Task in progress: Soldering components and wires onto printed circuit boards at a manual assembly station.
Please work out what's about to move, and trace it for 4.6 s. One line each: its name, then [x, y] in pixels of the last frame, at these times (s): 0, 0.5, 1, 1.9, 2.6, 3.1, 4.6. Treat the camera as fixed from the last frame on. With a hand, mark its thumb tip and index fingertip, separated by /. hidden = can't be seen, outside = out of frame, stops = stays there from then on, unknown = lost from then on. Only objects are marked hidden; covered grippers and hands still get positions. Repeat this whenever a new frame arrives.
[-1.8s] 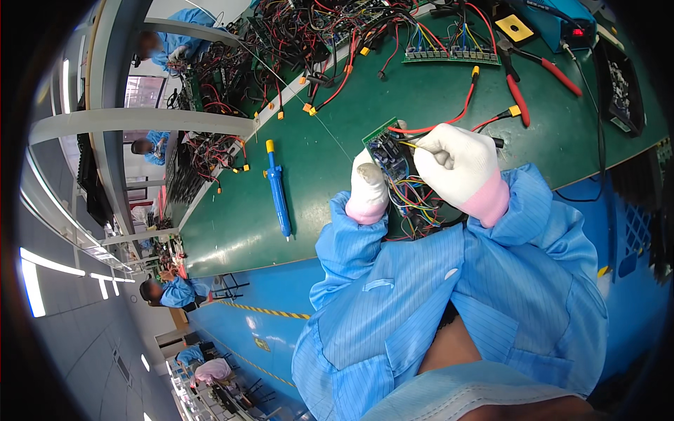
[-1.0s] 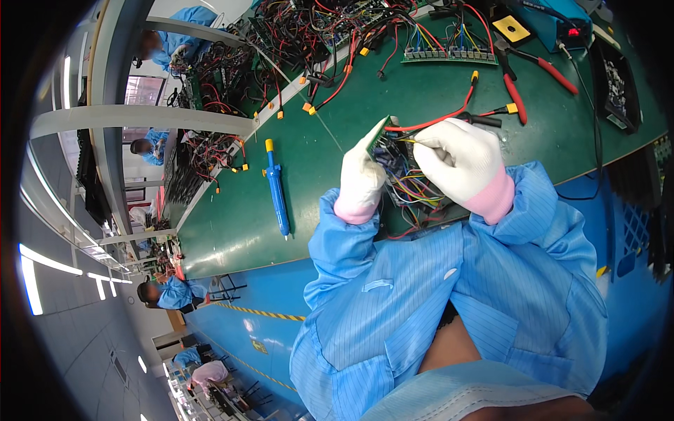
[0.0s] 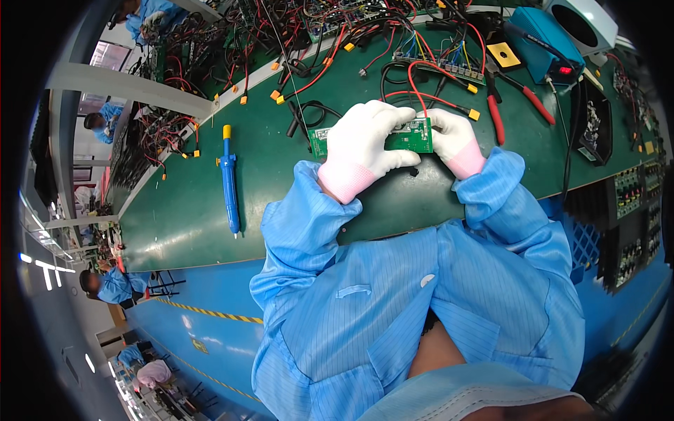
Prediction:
green circuit board with wires: [379, 139] [388, 152] [394, 151] [374, 152] [375, 151] [356, 150] [381, 155]
thin solder wire: [305, 128] [310, 131] [314, 130] [305, 146] [302, 128] [305, 129] [391, 132]
left hand: [411, 158]/[410, 112] [415, 178]/[409, 127] [423, 174]/[416, 124] [402, 175]/[416, 140] [393, 183]/[399, 110] [320, 133]/[373, 85] [381, 146]/[379, 147]
right hand: [418, 134]/[413, 128] [423, 145]/[420, 139] [428, 142]/[426, 130] [435, 163]/[432, 134] [408, 176]/[412, 133] [372, 162]/[368, 142] [449, 114]/[449, 102]

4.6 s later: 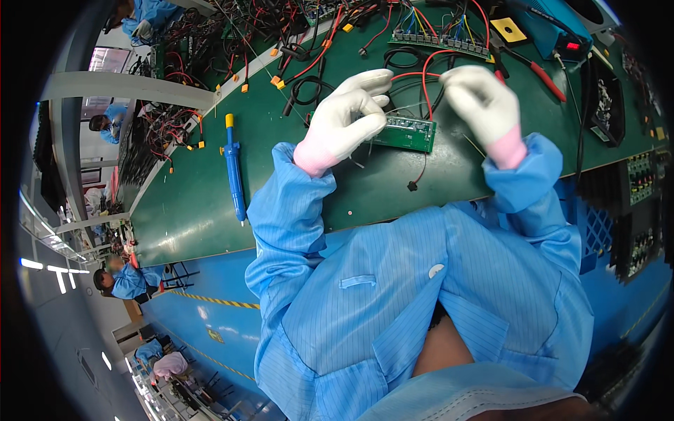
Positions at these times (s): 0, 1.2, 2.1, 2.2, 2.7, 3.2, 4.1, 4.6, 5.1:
green circuit board with wires: [379, 131] [379, 131] [379, 131] [379, 131] [379, 131] [379, 131] [379, 131] [374, 132] [366, 135]
dark-handled soldering iron: [543, 17] [556, 18] [487, 157] [486, 156] [488, 152] [490, 142] [486, 134] [489, 133] [492, 134]
thin solder wire: [393, 109] [388, 125] [391, 126] [392, 126] [394, 126] [395, 128] [394, 129] [391, 134] [396, 144]
left hand: [383, 124]/[382, 126] [371, 135]/[362, 137] [375, 130]/[364, 133] [375, 130]/[365, 133] [375, 133]/[367, 136] [376, 133]/[368, 137] [374, 137]/[370, 141] [378, 143]/[371, 146] [385, 156]/[376, 159]
right hand: [453, 89]/[452, 76] outside/[543, 11] [501, 166]/[496, 152] [500, 166]/[495, 152] [502, 160]/[495, 144] [504, 150]/[493, 134] [501, 135]/[487, 120] [505, 133]/[491, 120] [508, 131]/[495, 118]

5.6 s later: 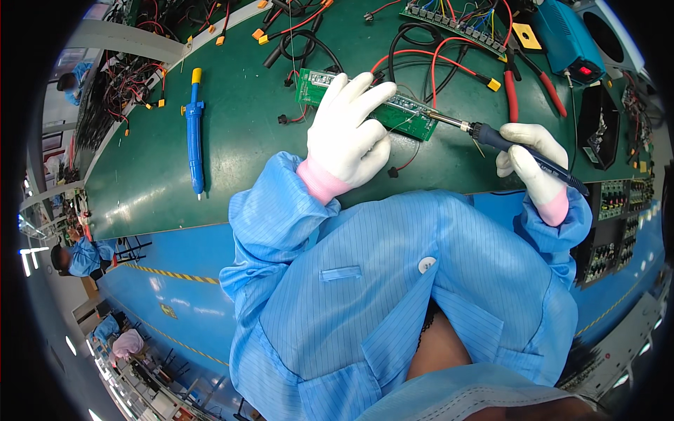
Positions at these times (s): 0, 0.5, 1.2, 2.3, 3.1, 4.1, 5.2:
green circuit board with wires: [377, 108] [377, 108] [376, 90] [376, 96] [376, 94] [384, 90] [390, 90]
dark-handled soldering iron: [495, 138] [494, 125] [494, 116] [492, 111] [469, 91] [485, 86] [481, 82]
thin solder wire: [399, 125] [401, 126] [373, 39] [335, 43] [312, 60] [311, 87] [324, 113]
left hand: [380, 135]/[374, 136] [382, 135]/[376, 137] [358, 56]/[354, 57] [325, 74]/[326, 76] [305, 93]/[308, 92] [307, 106]/[310, 103] [316, 120]/[317, 117]
right hand: [517, 144]/[503, 124] [519, 133]/[502, 113] [515, 119]/[500, 100] [493, 153]/[492, 126] [439, 136]/[452, 102] [450, 122]/[469, 90] [457, 117]/[470, 88]

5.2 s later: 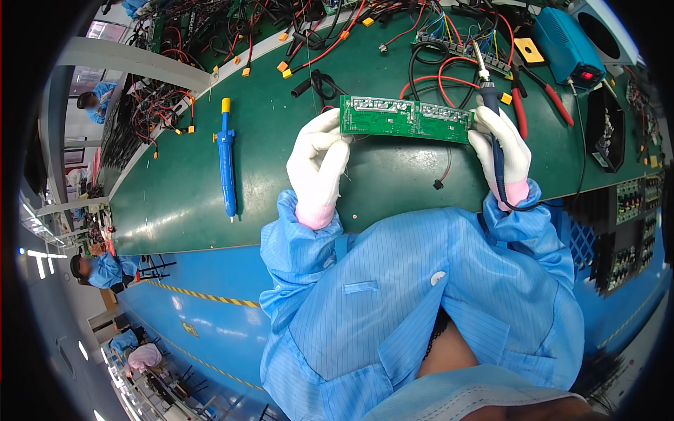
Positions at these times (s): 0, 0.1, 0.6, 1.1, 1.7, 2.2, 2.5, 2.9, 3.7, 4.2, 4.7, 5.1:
green circuit board with wires: [409, 118] [408, 117] [410, 120] [409, 123] [410, 125] [409, 127] [410, 128] [411, 136] [414, 142] stops
dark-handled soldering iron: [491, 102] [491, 101] [512, 94] [513, 97] [512, 102] [508, 101] [508, 105] [506, 109] [527, 122] [497, 185] [480, 188] [478, 182]
thin solder wire: [351, 141] [354, 140] [355, 129] [359, 129] [362, 130] [424, 165] [427, 160] [434, 165] [392, 154] [406, 161] stops
left hand: [344, 148]/[344, 145] [345, 148]/[344, 146] [352, 153]/[352, 151] [354, 155]/[354, 152] [357, 157]/[358, 156] [403, 178]/[399, 174] [409, 181]/[407, 178] [414, 183]/[413, 177] [382, 178]/[380, 176] [388, 184]/[386, 181] stops
right hand: [472, 138]/[481, 109] [472, 138]/[482, 108] [478, 143]/[506, 104] [479, 145]/[508, 108] [479, 148]/[506, 114] [474, 146]/[500, 114] [474, 149]/[498, 117] [474, 146]/[497, 120] [517, 156]/[528, 130] [508, 205]/[503, 183] [486, 202]/[482, 184] [488, 196]/[483, 178]

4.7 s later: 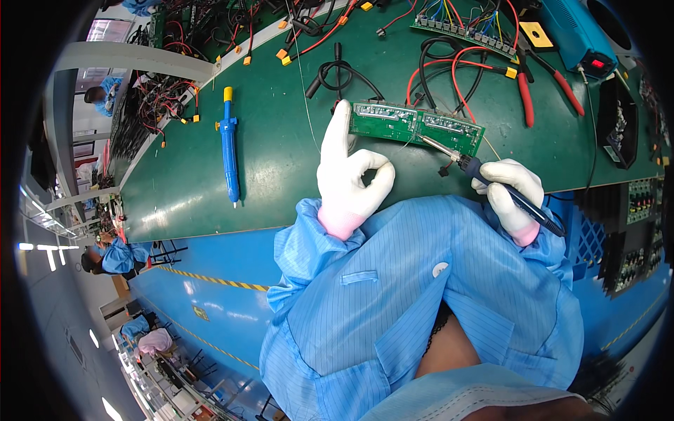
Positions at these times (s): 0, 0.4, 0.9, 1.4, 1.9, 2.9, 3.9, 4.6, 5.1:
green circuit board with wires: [416, 126] [416, 126] [416, 126] [416, 122] [408, 105] [405, 97] stops
dark-handled soldering iron: [480, 174] [479, 167] [478, 169] [504, 130] [503, 100] hidden [499, 86] stops
thin solder wire: [402, 148] [401, 146] [402, 146] [395, 139] [375, 119] [370, 117] stops
left hand: [385, 169]/[383, 167] [384, 165]/[383, 163] [386, 166]/[383, 164] [382, 163]/[380, 161] [367, 145]/[365, 146] [365, 143]/[363, 144] [363, 144]/[362, 144] [366, 147]/[364, 149] [360, 147]/[358, 148]
right hand: [487, 189]/[482, 169] [489, 183]/[484, 163] [488, 187]/[482, 164] [493, 165]/[508, 133] [472, 139]/[502, 100] unknown

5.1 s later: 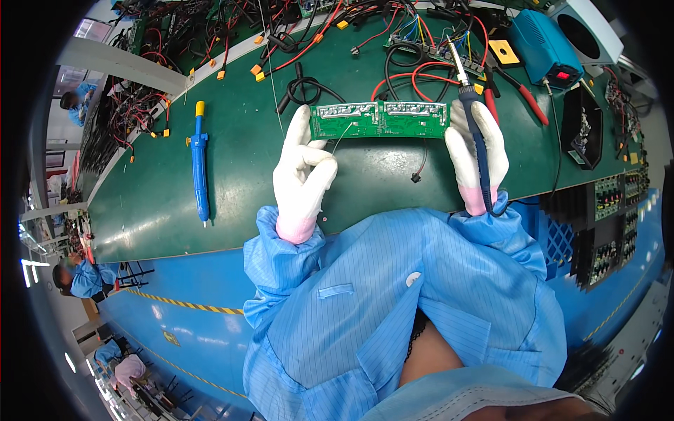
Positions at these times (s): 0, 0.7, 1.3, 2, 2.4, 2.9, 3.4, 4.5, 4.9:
green circuit board with wires: [379, 119] [380, 121] [382, 119] [383, 125] [384, 127] [383, 138] [388, 139] [375, 140] [375, 141]
dark-handled soldering iron: [469, 103] [473, 106] [475, 103] [478, 106] [483, 108] [484, 124] [485, 139] [415, 117] [408, 115]
thin solder wire: [341, 138] [323, 147] [316, 150] [315, 158] [316, 159] [311, 165] [317, 151] [332, 152] [333, 151]
left hand: [333, 167]/[331, 168] [321, 164]/[319, 167] [316, 166]/[315, 170] [313, 172]/[316, 173] [310, 173]/[315, 173] [301, 174]/[312, 166] [308, 171]/[311, 170] [329, 175]/[321, 180] [330, 174]/[323, 179]
right hand: [447, 140]/[471, 106] [447, 140]/[471, 104] [457, 133]/[479, 99] [458, 138]/[483, 104] [459, 143]/[489, 109] unknown

